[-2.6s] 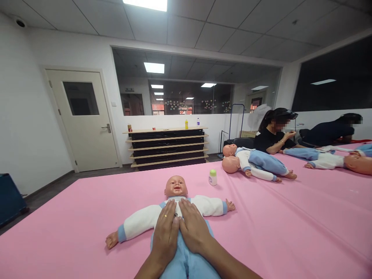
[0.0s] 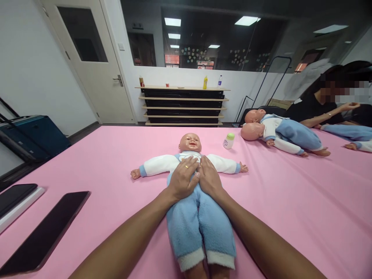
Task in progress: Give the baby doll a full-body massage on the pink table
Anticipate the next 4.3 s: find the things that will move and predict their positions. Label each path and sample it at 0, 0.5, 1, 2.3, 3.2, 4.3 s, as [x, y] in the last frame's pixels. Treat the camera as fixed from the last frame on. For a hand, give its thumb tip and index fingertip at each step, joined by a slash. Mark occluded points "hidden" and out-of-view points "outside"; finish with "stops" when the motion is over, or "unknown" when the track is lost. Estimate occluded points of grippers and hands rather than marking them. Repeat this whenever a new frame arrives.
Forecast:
left hand: [199, 174]/[202, 164] [190, 162]/[190, 154] [193, 168]/[192, 155] [194, 170]/[197, 160] [187, 163]/[185, 153] [188, 164]/[188, 154]
right hand: [200, 167]/[201, 157] [191, 176]/[183, 170] [196, 168]/[198, 156] [198, 167]/[198, 156] [191, 172]/[186, 162] [192, 170]/[188, 160]

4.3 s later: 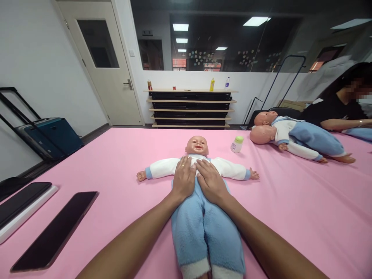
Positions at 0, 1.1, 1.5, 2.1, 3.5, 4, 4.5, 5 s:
left hand: [194, 167]/[194, 157] [195, 168]/[190, 155] [201, 174]/[202, 164] [193, 166]/[191, 158] [192, 166]/[189, 156] [202, 177]/[207, 167] [199, 168]/[200, 160] [195, 169]/[193, 156]
right hand: [198, 175]/[193, 163] [199, 175]/[195, 162] [208, 171]/[211, 161] [198, 178]/[193, 167] [196, 177]/[191, 166] [205, 171]/[208, 160] [206, 176]/[202, 164] [199, 174]/[194, 163]

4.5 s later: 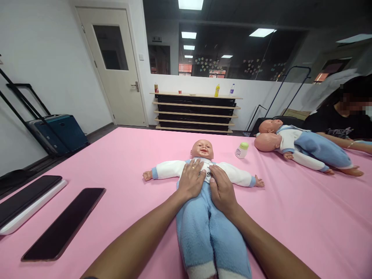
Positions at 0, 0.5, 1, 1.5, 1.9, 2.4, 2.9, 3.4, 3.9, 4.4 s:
left hand: [205, 172]/[205, 163] [201, 172]/[199, 159] [210, 178]/[214, 170] [197, 168]/[191, 158] [206, 176]/[208, 167] [204, 170]/[205, 163] [201, 172]/[201, 162] [212, 177]/[217, 172] [200, 171]/[197, 162] [201, 173]/[201, 165]
right hand: [212, 180]/[209, 168] [205, 178]/[200, 166] [216, 175]/[217, 165] [204, 183]/[197, 171] [209, 176]/[211, 163] [213, 179]/[208, 167] [204, 180]/[199, 166] [214, 178]/[213, 165] [202, 184]/[195, 171] [208, 174]/[209, 163]

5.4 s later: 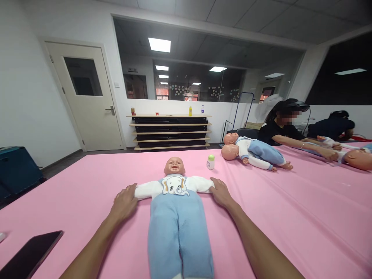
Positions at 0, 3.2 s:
left hand: [133, 196]/[137, 184] [157, 186]/[165, 177]
right hand: [212, 187]/[211, 179] [180, 196]/[178, 183]

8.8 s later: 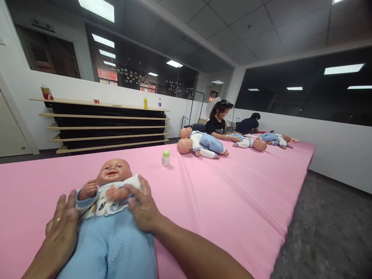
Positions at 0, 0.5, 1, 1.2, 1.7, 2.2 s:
left hand: [80, 215]/[74, 191] [67, 208]/[67, 194] [61, 213]/[59, 195] [81, 209]/[93, 192] unknown
right hand: [126, 201]/[126, 185] [128, 201]/[135, 180] [145, 187]/[150, 172] [118, 209]/[114, 197] [156, 181]/[160, 171] [130, 198]/[128, 185]

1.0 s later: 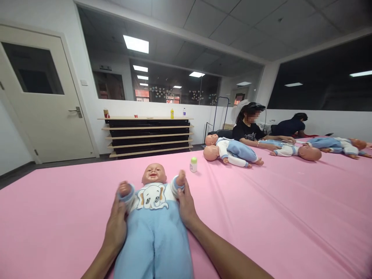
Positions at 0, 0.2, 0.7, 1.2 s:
left hand: [124, 201]/[122, 188] [135, 201]/[141, 189] unknown
right hand: [180, 189]/[184, 176] [161, 204]/[157, 195] [189, 185]/[192, 177] [169, 197]/[167, 186]

